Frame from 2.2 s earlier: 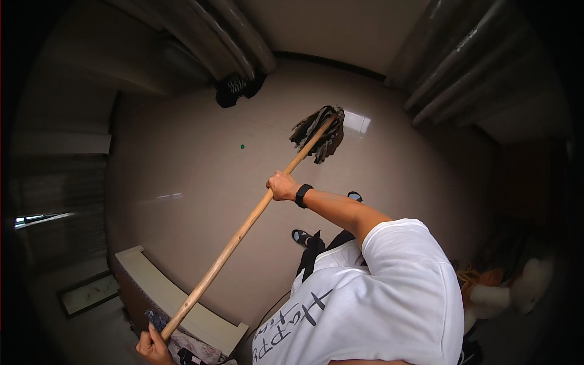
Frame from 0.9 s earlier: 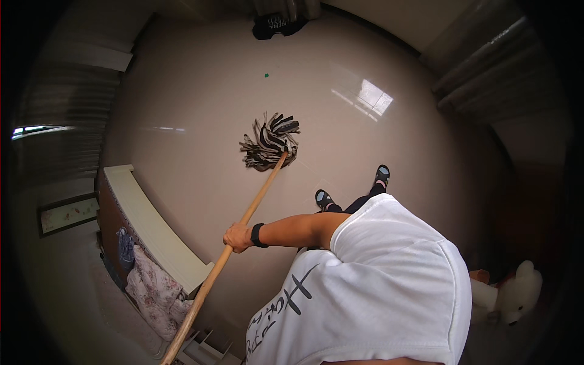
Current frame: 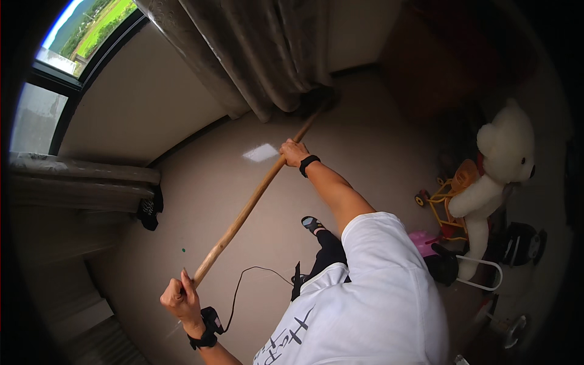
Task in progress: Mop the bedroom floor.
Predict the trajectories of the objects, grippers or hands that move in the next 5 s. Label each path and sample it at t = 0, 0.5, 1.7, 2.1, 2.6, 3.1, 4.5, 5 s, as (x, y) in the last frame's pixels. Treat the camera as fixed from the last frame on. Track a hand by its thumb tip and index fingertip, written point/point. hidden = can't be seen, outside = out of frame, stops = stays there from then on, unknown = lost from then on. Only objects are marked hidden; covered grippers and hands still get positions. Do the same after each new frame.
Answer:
wooden-handled string mop: (272, 173) (322, 135) (331, 200) (301, 215) (330, 149) (270, 224) (349, 206) (319, 255)
left hand: (183, 270)/(186, 290) (218, 161)/(205, 181) (240, 266)/(239, 256) (203, 311)/(200, 302) (289, 238)/(286, 225) (204, 350)/(211, 355) (285, 246)/(276, 251) (225, 319)/(220, 321)
right hand: (288, 155)/(283, 153) (319, 127)/(327, 132) (336, 192)/(334, 188) (292, 207)/(297, 206) (331, 130)/(332, 131) (263, 231)/(262, 231) (357, 192)/(356, 190) (323, 237)/(324, 231)

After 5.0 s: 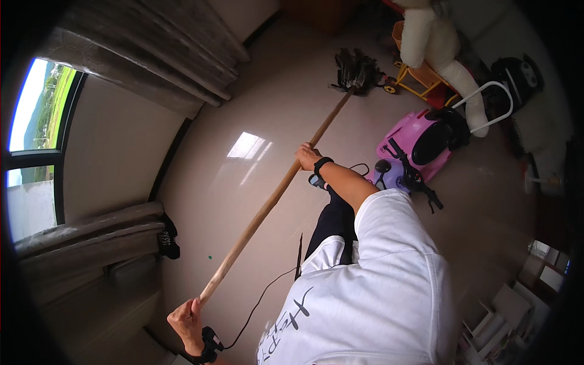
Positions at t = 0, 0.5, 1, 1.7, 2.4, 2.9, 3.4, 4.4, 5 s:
wooden-handled string mop: (290, 175) (273, 301) (302, 275) (321, 301) (403, 350) (401, 328) (412, 326) (495, 323) (489, 322)
left hand: (195, 297)/(193, 302) outside outside outside unknown
right hand: (302, 165)/(300, 158) (269, 322)/(265, 314) (302, 257)/(304, 254) (307, 260)/(308, 260) (412, 356)/(411, 355) (391, 305)/(388, 305) (375, 289)/(375, 290) (482, 311)/(481, 312) (485, 310)/(484, 311)

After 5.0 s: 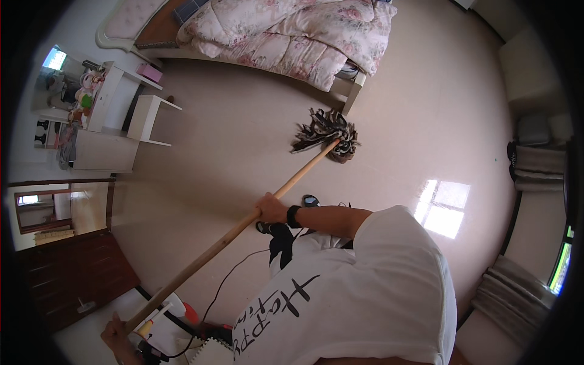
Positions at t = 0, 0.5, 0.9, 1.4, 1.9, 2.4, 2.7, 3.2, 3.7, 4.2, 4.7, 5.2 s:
wooden-handled string mop: (258, 212) (296, 180) (234, 222) (218, 179) (173, 135) (132, 117) (108, 115) (96, 93) (105, 84) (103, 116) (116, 151) (128, 167)
left hand: (115, 313)/(123, 324) (203, 276)/(202, 279) (125, 324)/(128, 328) (145, 264)/(140, 260) (101, 196)/(97, 193) (79, 177)/(76, 177) (54, 165)/(54, 168) (50, 128)/(48, 131) (78, 104)/(76, 102) (51, 175)/(52, 176) (68, 234)/(72, 238) (94, 254)/(98, 256)
right hand: (260, 211)/(261, 209) (313, 167)/(313, 165) (242, 228)/(244, 223) (250, 166)/(251, 164) (212, 129)/(213, 128) (156, 117)/(158, 114) (133, 119)/(133, 117) (115, 100)/(116, 98) (121, 88)/(122, 86) (123, 122)/(124, 120) (130, 155)/(133, 150) (140, 167)/(140, 163)

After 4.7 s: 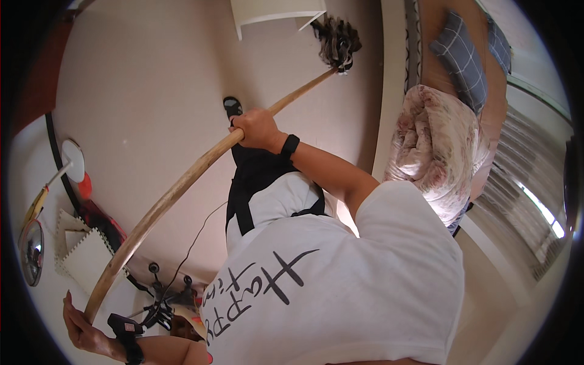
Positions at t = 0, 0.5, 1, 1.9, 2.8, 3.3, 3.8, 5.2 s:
wooden-handled string mop: (233, 139) (204, 126) (237, 106) (222, 140) (193, 135) (194, 86) (212, 121) (183, 195)
left hand: (67, 304)/(65, 292) (69, 247)/(70, 243) (139, 193)/(141, 194) (127, 136)/(123, 139) (115, 150)/(114, 157) (103, 143)/(104, 154) (81, 133)/(79, 139) unknown
right hand: (231, 129)/(244, 130) (213, 124)/(221, 123) (268, 97)/(268, 96) (262, 154)/(264, 154) (234, 147)/(237, 144) (226, 90)/(226, 89) (223, 128)/(225, 127) (217, 138)/(223, 140)

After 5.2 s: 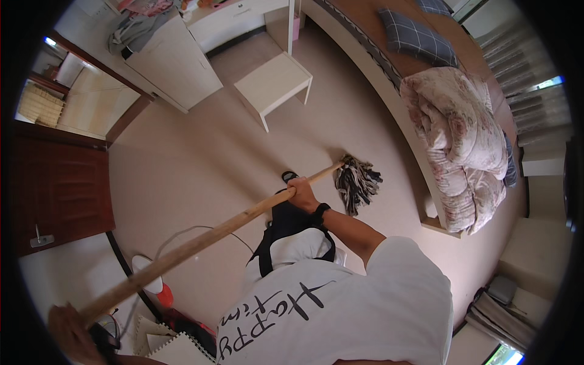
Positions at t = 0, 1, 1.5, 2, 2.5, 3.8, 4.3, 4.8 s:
wooden-handled string mop: (276, 200) outside (213, 6) outside (215, 32) (163, 79) (171, 102) (183, 132)
right hand: (287, 188)/(291, 188) (255, 33)/(258, 32) (220, 41)/(225, 40) (216, 28)/(218, 26) (217, 55)/(218, 52) (248, 59)/(246, 58) (289, 51)/(290, 53) (291, 55)/(292, 56)

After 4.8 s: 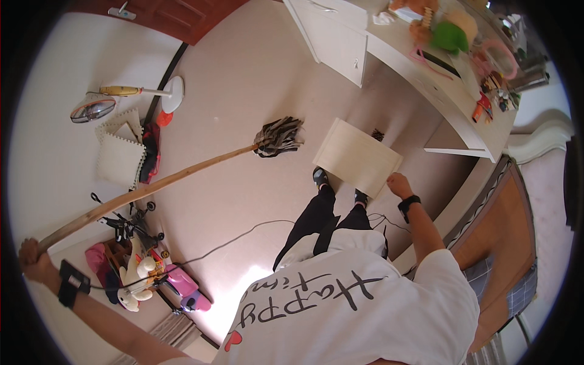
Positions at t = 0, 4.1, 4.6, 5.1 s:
wooden-handled string mop: (187, 172) (223, 153) (209, 132) (210, 142)
brown pine cone: (378, 135) (326, 87) (423, 76) (461, 70)
right hand: (390, 178)/(389, 180) (317, 88)/(313, 84) (443, 64)/(445, 65) (478, 59)/(486, 60)

